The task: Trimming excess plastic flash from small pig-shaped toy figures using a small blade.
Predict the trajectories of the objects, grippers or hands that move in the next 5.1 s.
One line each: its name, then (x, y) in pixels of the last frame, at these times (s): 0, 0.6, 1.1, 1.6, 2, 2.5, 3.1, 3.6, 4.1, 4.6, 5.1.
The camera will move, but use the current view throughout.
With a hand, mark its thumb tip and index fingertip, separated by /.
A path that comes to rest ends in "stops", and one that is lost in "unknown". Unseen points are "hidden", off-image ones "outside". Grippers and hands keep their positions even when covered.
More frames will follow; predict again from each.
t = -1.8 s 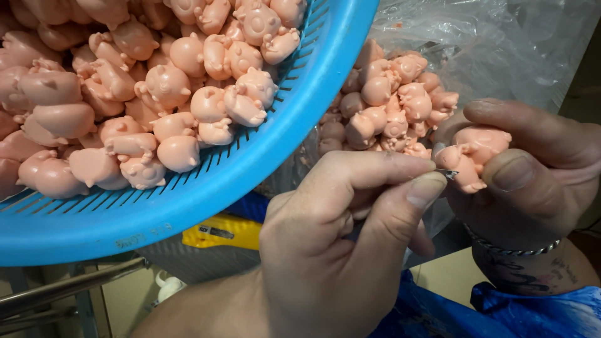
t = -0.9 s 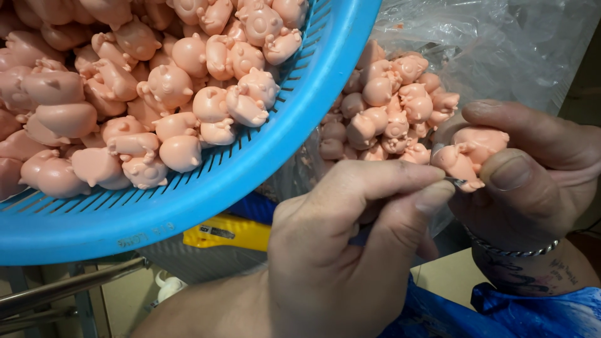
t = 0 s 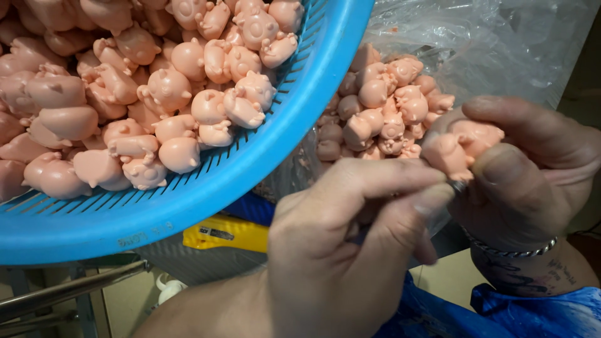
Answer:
small craft knife: (454, 186) (463, 198) (430, 194) (424, 199) (425, 199) (452, 187) (395, 206) (336, 227) (397, 202) (458, 177) (440, 162)
pink plastic pig figure: (461, 148) (470, 147) (483, 158) (483, 164) (483, 165) (483, 171) (463, 184) (420, 163) hidden hidden hidden
pink plastic pig figure: hidden hidden hidden hidden hidden hidden hidden (546, 141) (482, 135) (487, 139) (471, 160)
left hand: (429, 196)/(425, 179) (443, 210)/(435, 187) (439, 226)/(453, 194) (467, 217)/(461, 196) (467, 217)/(459, 192) (469, 217)/(462, 196) (460, 207)/(415, 170) (404, 224)/(373, 163) (417, 221)/(424, 184) (446, 201)/(454, 161) (416, 187)/(418, 162)
right hand: (496, 167)/(482, 111) (506, 162)/(477, 109) (516, 177)/(491, 119) (511, 185)/(496, 122) (513, 186)/(492, 123) (515, 188)/(484, 131) (500, 198)/(458, 147) (569, 135)/(528, 61) (501, 120)/(449, 114) (510, 172)/(477, 99) (453, 196)/(508, 121)

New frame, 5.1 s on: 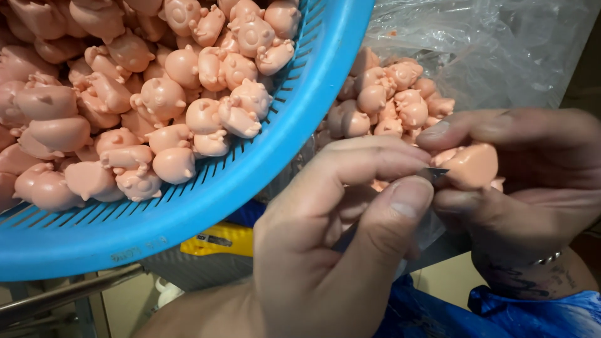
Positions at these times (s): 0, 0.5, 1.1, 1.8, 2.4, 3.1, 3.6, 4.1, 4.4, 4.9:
small craft knife: (434, 173) (425, 165) (439, 177) (438, 181) (441, 188) (431, 179) (430, 178) (438, 187) (431, 177) (440, 190)
pink plastic pig figure: (468, 166) (465, 166) (451, 175) (452, 176) (445, 175) stops
left hand: (411, 198)/(413, 172) (397, 192)/(402, 154) (412, 203)/(413, 184) (411, 205)/(407, 193) (415, 206)/(411, 199) (407, 200)/(402, 194) (403, 200)/(403, 192) (411, 204)/(408, 197) (406, 198)/(405, 191) (413, 206)/(412, 199)
right hand: (451, 203)/(505, 128) (465, 194)/(508, 125) (441, 196)/(458, 162) (442, 185)/(455, 163) (427, 184)/(445, 163) (427, 182)/(442, 162) (429, 182)/(431, 168) (432, 184)/(433, 165) (436, 186)/(433, 165) (440, 194)/(434, 161)

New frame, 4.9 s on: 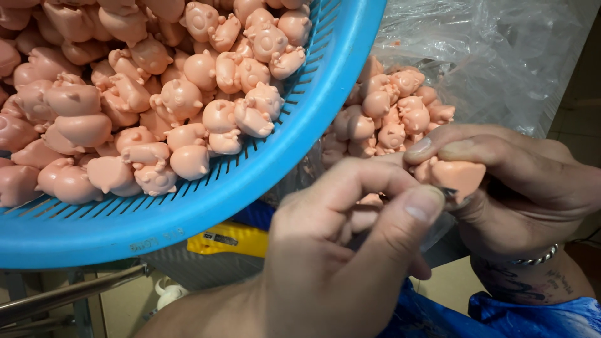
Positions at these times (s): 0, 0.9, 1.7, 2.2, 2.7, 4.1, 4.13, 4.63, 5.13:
small craft knife: (448, 192) (438, 180) (455, 185) (447, 187) (411, 217) (494, 219) (494, 219) (461, 221) (455, 224)
pink plastic pig figure: (453, 177) (461, 174) (480, 171) (472, 177) (492, 171) (491, 182) (491, 184) (490, 188) (488, 191)
left hand: (421, 207)/(419, 201) (413, 203)/(412, 193) (428, 202)/(423, 191) (430, 203)/(429, 187) (457, 207)/(454, 196) (481, 219)/(498, 213) (482, 220)/(499, 213) (479, 218)/(488, 219) (479, 227)/(487, 225)
right hand: (445, 197)/(439, 164) (452, 197)/(446, 149) (530, 186)/(491, 130) (533, 173)/(462, 126) (528, 193)/(475, 119) (514, 177)/(475, 142) (522, 186)/(476, 142) (540, 201)/(487, 148) (541, 201)/(481, 150)

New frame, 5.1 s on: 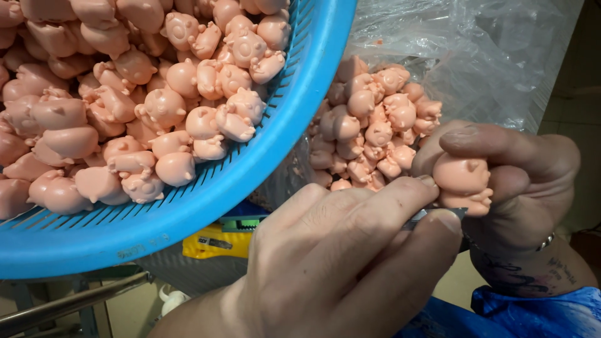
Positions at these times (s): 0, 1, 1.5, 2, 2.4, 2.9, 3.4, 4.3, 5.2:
small craft knife: (423, 215) (405, 169) (414, 178) (407, 173) (400, 216) (398, 212) (397, 207) (400, 179) (396, 182)
pink plastic pig figure: (463, 183) hidden hidden hidden (476, 143) (456, 170) (452, 170) (430, 172) (424, 175)
left hand: (445, 218)/(450, 215) (452, 216)/(454, 210) (464, 222)/(467, 213) (433, 222)/(437, 211) (440, 225)/(443, 212) (436, 206)/(437, 195) (427, 196)/(432, 193) (387, 221)/(398, 209) (386, 212)/(390, 196)

